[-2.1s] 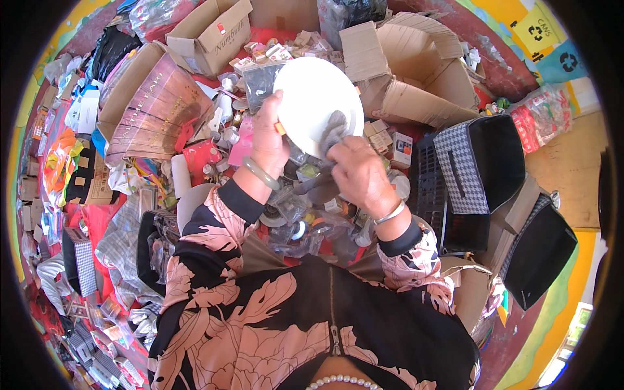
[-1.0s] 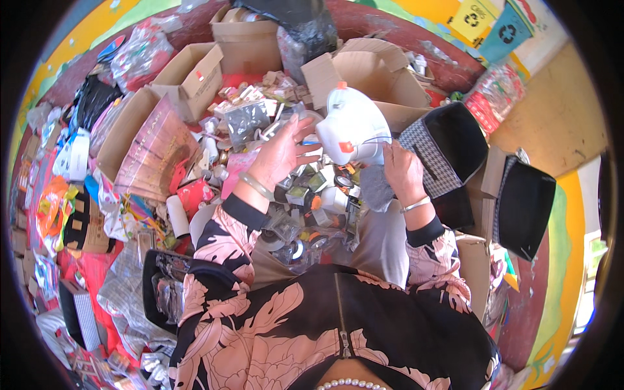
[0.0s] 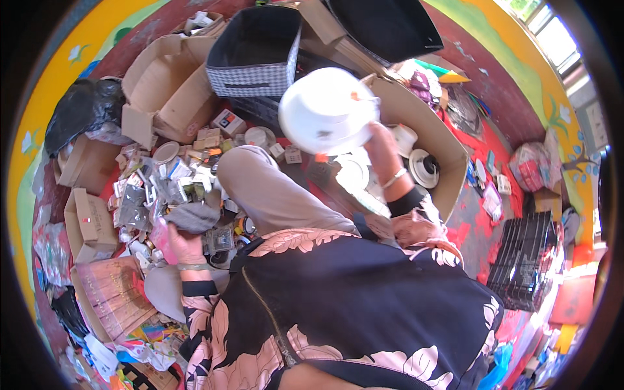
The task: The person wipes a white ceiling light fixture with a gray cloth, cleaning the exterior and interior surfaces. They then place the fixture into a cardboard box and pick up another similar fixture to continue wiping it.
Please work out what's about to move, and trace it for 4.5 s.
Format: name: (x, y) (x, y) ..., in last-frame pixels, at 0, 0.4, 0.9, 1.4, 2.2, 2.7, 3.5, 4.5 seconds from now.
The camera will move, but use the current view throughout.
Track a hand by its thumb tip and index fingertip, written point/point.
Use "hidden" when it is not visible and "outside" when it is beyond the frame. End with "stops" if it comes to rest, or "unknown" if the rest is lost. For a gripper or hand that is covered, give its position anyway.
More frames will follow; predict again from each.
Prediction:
white ceiling light fixture with orange clips: (328, 111) (448, 147) (425, 158) (431, 153) (416, 153) (412, 156) (419, 170) (370, 150)
gray cloth: (193, 217) (173, 230) (184, 236) (194, 235) (197, 233) (202, 236) (196, 230) (200, 238)
left hand: (168, 222)/(174, 212) (151, 224)/(161, 217) (162, 224)/(169, 218) (170, 221)/(178, 216) (176, 223)/(183, 216) (177, 226)/(185, 220) (179, 222)/(185, 215) (181, 227)/(189, 223)
right hand: (370, 124)/(362, 135) (462, 171)/(457, 173) (434, 174)/(429, 177) (441, 156)/(438, 161) (423, 151)/(424, 148) (411, 168)/(409, 164) (437, 178)/(432, 176) (392, 157)/(389, 155)

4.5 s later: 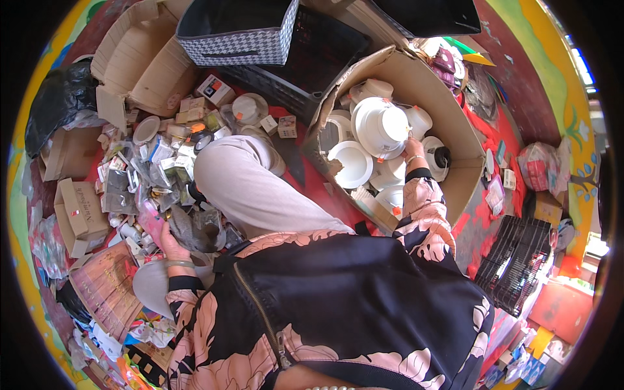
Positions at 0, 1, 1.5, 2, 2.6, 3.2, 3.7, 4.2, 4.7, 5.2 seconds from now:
white ceiling light fixture with orange clips: (381, 128) (363, 115) (356, 119) (355, 117) (357, 112) (353, 111) hidden hidden hidden hidden
gray cloth: (187, 229) (192, 229) (191, 224) (190, 229) (190, 230) (191, 226) (184, 224) (181, 203) (166, 173) (181, 145)
left hand: (167, 219)/(175, 213) (170, 220)/(179, 213) (173, 215)/(181, 208) (168, 220)/(176, 212) (167, 223)/(175, 215) (173, 219)/(181, 211) (177, 221)/(173, 209) (158, 231)/(163, 226) (154, 134)/(159, 133) (166, 121)/(169, 126)
right hand: (405, 140)/(401, 137) (388, 110)/(388, 104) (377, 130)/(375, 127) (378, 133)/(376, 134) (356, 124)/(368, 91) (355, 109)/(372, 79) (200, 235)/(167, 211) (163, 185)/(159, 181) (160, 157)/(163, 159) (177, 127)/(184, 136)

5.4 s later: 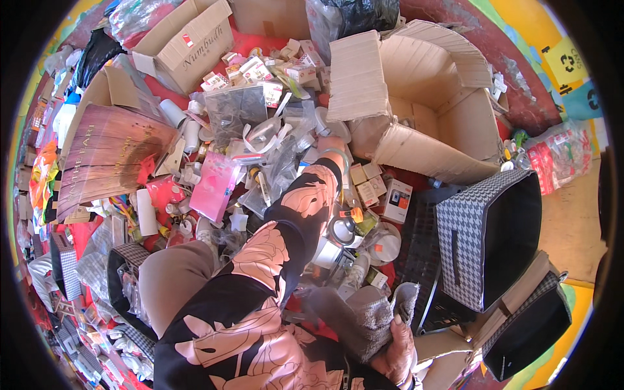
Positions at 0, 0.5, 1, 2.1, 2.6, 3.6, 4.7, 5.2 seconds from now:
gray cloth: (372, 315) (366, 316) (360, 298) (333, 260) (469, 291) (298, 246) (250, 255) (316, 316)
white ceiling light fixture with finned back: (333, 126) (336, 129) (327, 172) (226, 227) (260, 260) (239, 278) (248, 296) (212, 243)
left hand: (340, 146)/(336, 149) (322, 134)/(321, 134) (306, 179)/(306, 181) (159, 288)/(202, 184) (224, 285)/(263, 186) (198, 302)/(240, 192) (215, 318)/(231, 199) (155, 254)/(206, 183)
right hand: (398, 318)/(378, 303) (394, 314)/(373, 302) (397, 290)/(388, 280) (333, 249)/(336, 211) (463, 329)/(518, 252) (328, 277)/(314, 256) (281, 288)/(248, 268) (371, 315)/(343, 303)

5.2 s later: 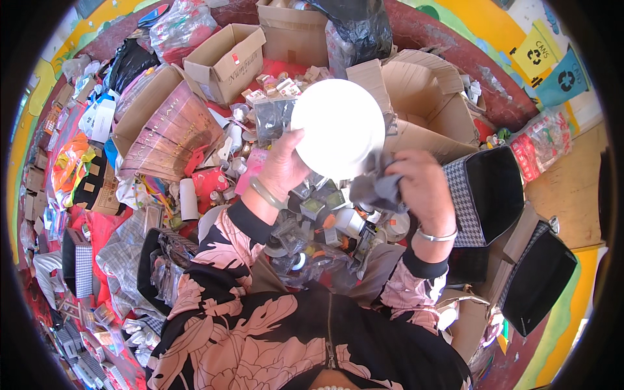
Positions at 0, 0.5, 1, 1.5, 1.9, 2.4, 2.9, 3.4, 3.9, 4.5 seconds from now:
gray cloth: (378, 187) (434, 138) (359, 152) (383, 178) (432, 161) (375, 120) (320, 173) (348, 123) (304, 140) (314, 142)
white ceiling light fixture with finned back: (337, 129) (360, 169) (359, 188) (344, 161) (326, 133) (343, 152) (325, 123) (326, 124) (318, 117) (323, 119)
left hand: (305, 133)/(323, 115) (336, 172)/(349, 139) (356, 183)/(359, 161) (331, 145)/(330, 130) (301, 119)/(303, 110) (332, 135)/(332, 123) (285, 106)/(304, 106) (284, 113)/(300, 108) (269, 110)/(297, 102) (275, 112)/(303, 104)
right hand: (407, 178)/(392, 170) (454, 142)/(455, 123) (367, 157)/(366, 136) (381, 141)/(392, 140) (478, 146)/(462, 135) (378, 145)/(379, 120) (345, 175)/(333, 163) (356, 150)/(357, 129) (317, 175)/(305, 153) (323, 178)/(316, 152)

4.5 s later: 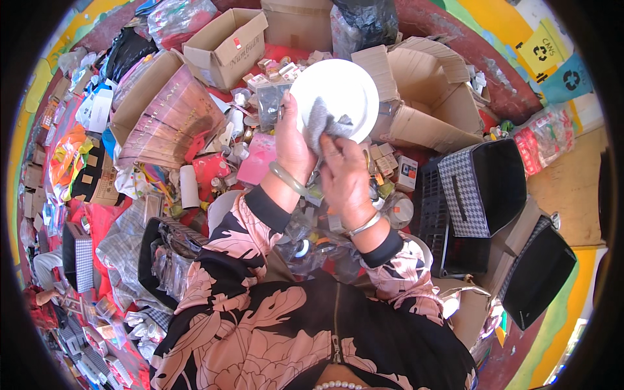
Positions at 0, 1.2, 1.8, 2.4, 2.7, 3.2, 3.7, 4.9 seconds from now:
gray cloth: (324, 127) (342, 132) (421, 179) (380, 143) (359, 130) (397, 165) (364, 138) (386, 160)
white ceiling light fixture with finned back: (333, 102) (352, 115) (354, 120) (362, 161) (381, 140) (366, 149) (348, 129) (351, 137)
left hand: (284, 95)/(312, 87) (340, 115)/(331, 96) (348, 135)/(344, 103) (359, 170)/(360, 121) (360, 165)/(361, 120) (351, 161)/(353, 113) (330, 143)/(326, 96) (337, 141)/(343, 101)
right hand: (332, 164)/(325, 136) (355, 161)/(356, 135) (464, 134)/(457, 123) (379, 134)/(390, 121) (361, 150)/(359, 132) (422, 134)/(430, 124) (362, 152)/(357, 135) (393, 135)/(399, 116)

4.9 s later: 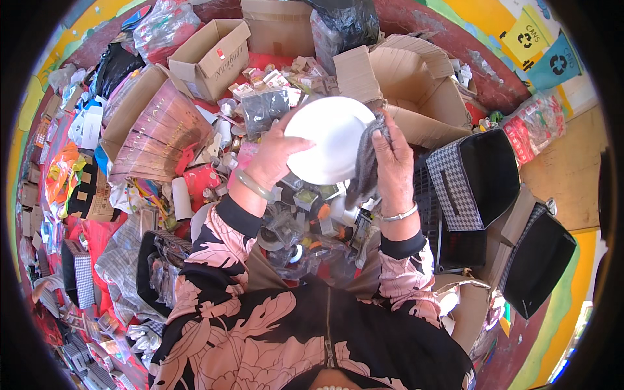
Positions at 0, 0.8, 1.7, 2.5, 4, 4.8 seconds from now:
gray cloth: (367, 161) (343, 173) (406, 183) (379, 137) (393, 163) (351, 188)
white ceiling light fixture with finned back: (330, 140) (344, 129) (312, 108) (328, 108) (340, 156) (335, 210)
left hand: (315, 145)/(320, 105) (318, 131)/(339, 127) (277, 105)/(298, 93) (296, 128)/(314, 104) (321, 178)/(328, 137) (332, 207)/(339, 193)
right hand: (372, 135)/(377, 116) (335, 169)/(326, 152) (438, 142)/(421, 134) (370, 138)/(386, 122) (382, 155)/(390, 145) (356, 191)/(348, 170)

